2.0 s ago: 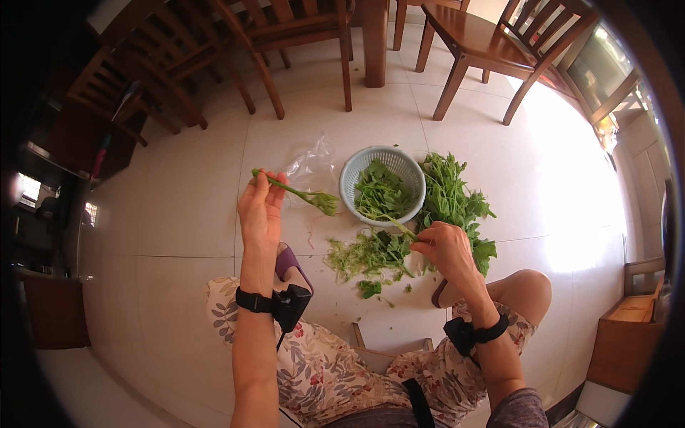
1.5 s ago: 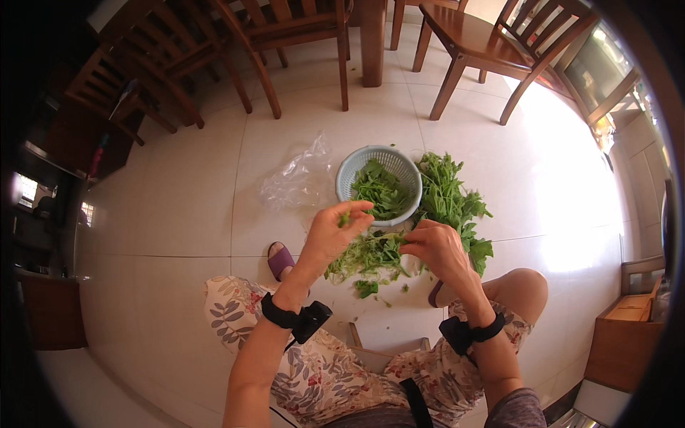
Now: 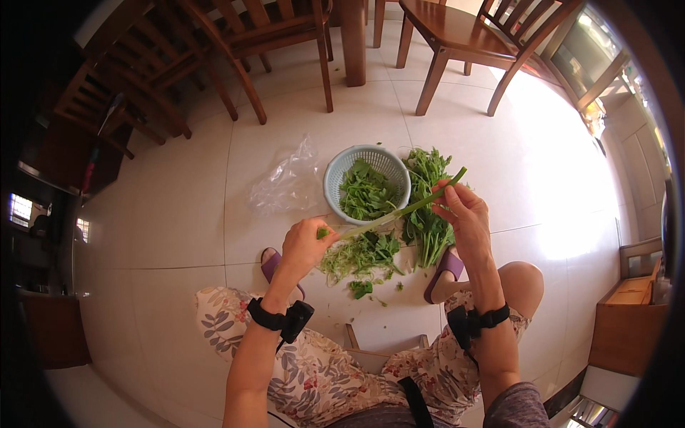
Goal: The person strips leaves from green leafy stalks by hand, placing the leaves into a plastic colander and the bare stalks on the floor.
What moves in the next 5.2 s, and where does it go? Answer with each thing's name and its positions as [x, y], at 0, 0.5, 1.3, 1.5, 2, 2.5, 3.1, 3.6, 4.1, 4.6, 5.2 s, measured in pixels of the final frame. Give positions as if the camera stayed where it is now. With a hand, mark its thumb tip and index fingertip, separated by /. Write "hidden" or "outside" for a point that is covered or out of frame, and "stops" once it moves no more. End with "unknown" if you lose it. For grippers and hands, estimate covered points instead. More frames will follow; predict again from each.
green stalk with leafy tip: [322, 233] [323, 251] [351, 252] [352, 254] [327, 245] [307, 227] [344, 250] [341, 249] [339, 294] [322, 287] [309, 290]
long bare green stem: [433, 196] [444, 195] [402, 220] [402, 220] [395, 224] [389, 230] [394, 225] [399, 226] [381, 241] [392, 232] [403, 220]
left hand: [336, 236]/[328, 237] [332, 261]/[327, 254] [373, 253]/[365, 238] [374, 253]/[372, 240] [371, 260]/[378, 254] [334, 218]/[335, 217] [370, 249]/[370, 249] [370, 242]/[376, 245] [360, 225]/[377, 251] [363, 230]/[367, 240] [351, 233]/[355, 236]
right hand: [449, 187]/[437, 184] [462, 184]/[449, 178] [418, 201]/[403, 196] [416, 203]/[401, 198] [402, 214]/[390, 208] [393, 223]/[378, 216] [401, 216]/[386, 206] [401, 215]/[386, 209] [367, 251]/[369, 238] [378, 245]/[378, 241] [394, 231]/[396, 231]

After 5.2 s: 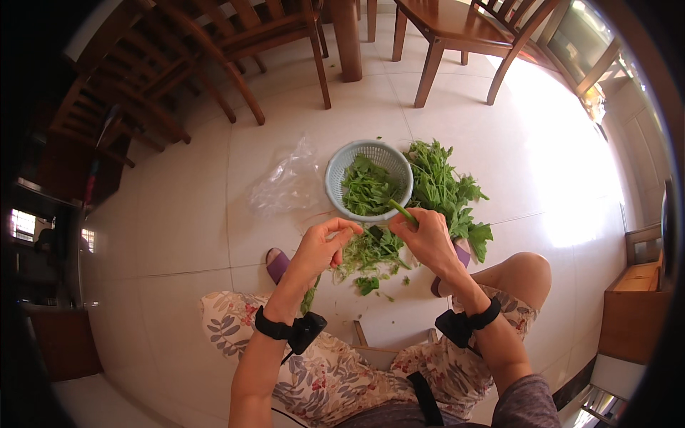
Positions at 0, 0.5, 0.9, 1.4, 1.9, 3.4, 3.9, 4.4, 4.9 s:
green stalk with leafy tip: [314, 289] [330, 226] [315, 219] [315, 235] [312, 240] [332, 224] [341, 230] [330, 227] [336, 252]
long bare green stem: [406, 214] [374, 231] [373, 228] [378, 226] [379, 237] [377, 224] [385, 220] [390, 216] hidden
left hand: [353, 230]/[357, 233] [358, 223]/[358, 215] [340, 213]/[342, 211] [355, 221]/[355, 209] [363, 241]/[369, 236] [364, 213]/[362, 206] [374, 224]/[372, 225] [357, 216]/[362, 214] [330, 198]/[342, 199]
right hand: [397, 226]/[399, 225] [384, 238]/[369, 246] [388, 229]/[376, 238] [390, 228]/[380, 237] [389, 242]/[388, 237] [378, 238]/[374, 240] [391, 219]/[378, 228] [395, 214]/[382, 222] [371, 211]/[370, 208]

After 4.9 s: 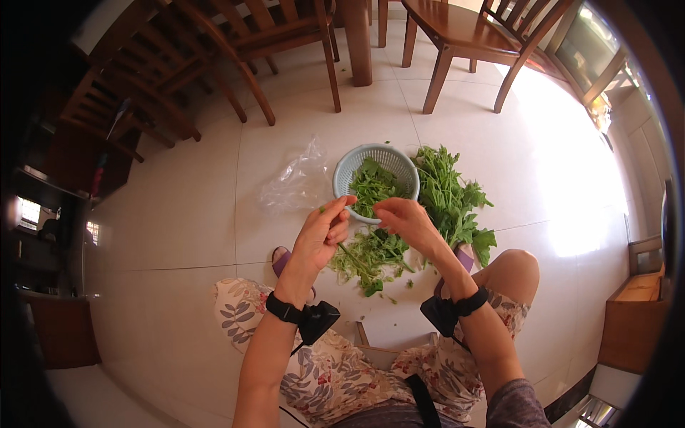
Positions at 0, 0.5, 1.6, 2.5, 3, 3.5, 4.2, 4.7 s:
green stalk with leafy tip: [345, 250] [366, 241] [376, 231] [393, 224] [386, 227] stops
left hand: [341, 198]/[352, 200] [356, 195]/[367, 196] [353, 202]/[358, 200] [325, 192]/[328, 189] [346, 203]/[342, 197] [331, 200]/[327, 197] [366, 255]/[360, 250] [369, 253]/[369, 244]
right hand: [379, 213]/[378, 210] [375, 245]/[374, 250] [381, 243]/[380, 248] [404, 221]/[391, 236] [398, 226]/[385, 240] [397, 226]/[385, 242] [397, 228]/[386, 237] [399, 237]/[398, 229]

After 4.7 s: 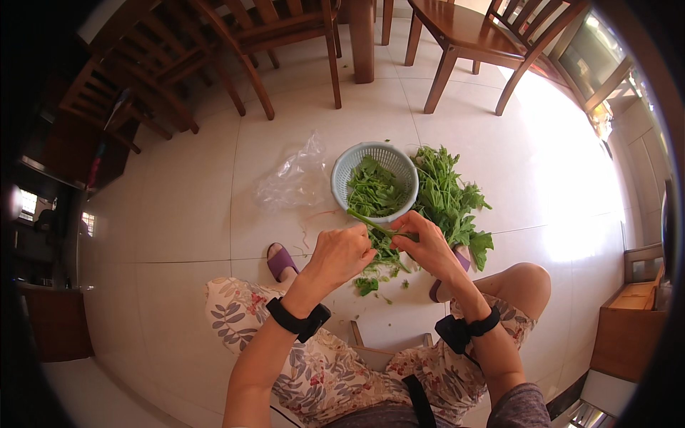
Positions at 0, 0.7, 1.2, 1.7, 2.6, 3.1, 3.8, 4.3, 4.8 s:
green stalk with leafy tip: [383, 229] [384, 240] [385, 233] [389, 234] [417, 234] [398, 239] [409, 237] [408, 238] hidden
short bare green stem: hidden hidden hidden [345, 208] [307, 185] [386, 212] [400, 215] stops
left hand: [366, 254]/[367, 244] [377, 240]/[379, 234] [381, 236]/[381, 227] [328, 191]/[327, 185] [285, 176]/[283, 174] [363, 210]/[361, 202] [375, 235]/[378, 225] [379, 237]/[381, 226] [380, 240]/[383, 230]
right hand: [398, 238]/[397, 229] [388, 246]/[392, 240] [386, 239]/[390, 237] [397, 241]/[401, 238] [410, 239]/[407, 230] [388, 220]/[380, 215] [407, 212]/[397, 214] [405, 214]/[399, 213] [396, 221]/[388, 222]

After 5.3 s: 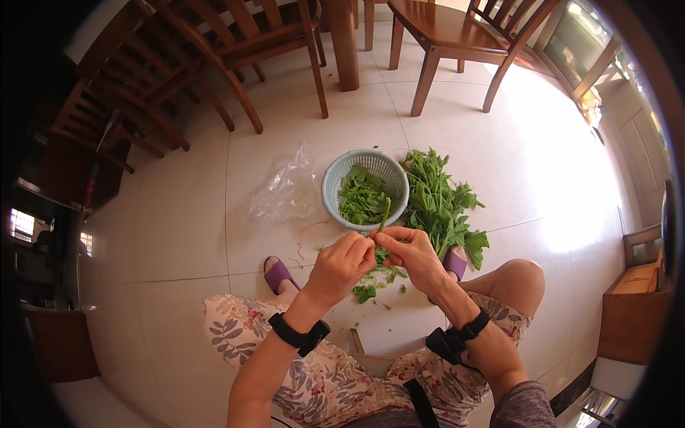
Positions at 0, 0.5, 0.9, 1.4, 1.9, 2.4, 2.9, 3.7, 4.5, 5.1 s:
green stalk with leafy tip: hidden hidden hidden [402, 261] [378, 255] [354, 248] [363, 246] [365, 245] [381, 226] [396, 216]
short bare green stem: [383, 219] [366, 236] [369, 234] [376, 224] [378, 201] hidden hidden hidden hidden hidden
left hand: [366, 251]/[368, 248] [337, 220]/[333, 216] [285, 202]/[291, 194] [367, 254]/[372, 241] [354, 247]/[357, 252] [353, 236]/[354, 235] [360, 241]/[358, 242] [360, 243]/[359, 238] [359, 249]/[358, 246] [355, 262]/[357, 256]
right hand: [379, 235]/[373, 237] [370, 251]/[361, 253] [374, 246]/[363, 249] [379, 238]/[369, 243] [383, 215]/[381, 216] [360, 251]/[354, 242] [366, 251]/[373, 245] [371, 250]/[368, 242] [405, 209]/[392, 210] [418, 202]/[405, 201]

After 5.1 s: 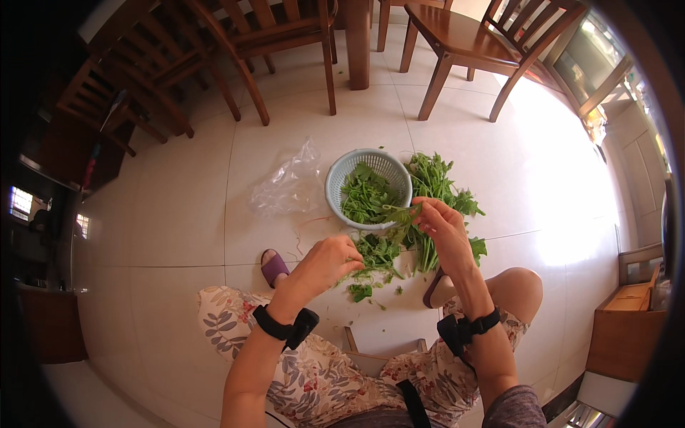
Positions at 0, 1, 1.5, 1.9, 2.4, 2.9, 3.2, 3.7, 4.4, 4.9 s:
green stalk with leafy tip: [402, 216] [377, 255] [387, 244] [410, 235] [377, 242] [372, 245] [372, 246] [379, 240] [372, 248] [371, 255]
left hand: [358, 259]/[361, 254] [370, 257]/[368, 254] [363, 248]/[361, 247] [360, 228]/[360, 225] [373, 240]/[371, 237] [372, 245]/[370, 248] [366, 240]/[368, 245] [359, 245]/[356, 246] [365, 243]/[365, 245] [367, 252]/[367, 255]
right hand: [426, 204]/[413, 202] [385, 257]/[380, 248] [401, 246]/[395, 242] [416, 220]/[406, 231] [382, 240]/[381, 236] [381, 248]/[382, 246] [380, 250]/[382, 243] [385, 242]/[382, 243] [382, 254]/[380, 246] [382, 260]/[382, 256]

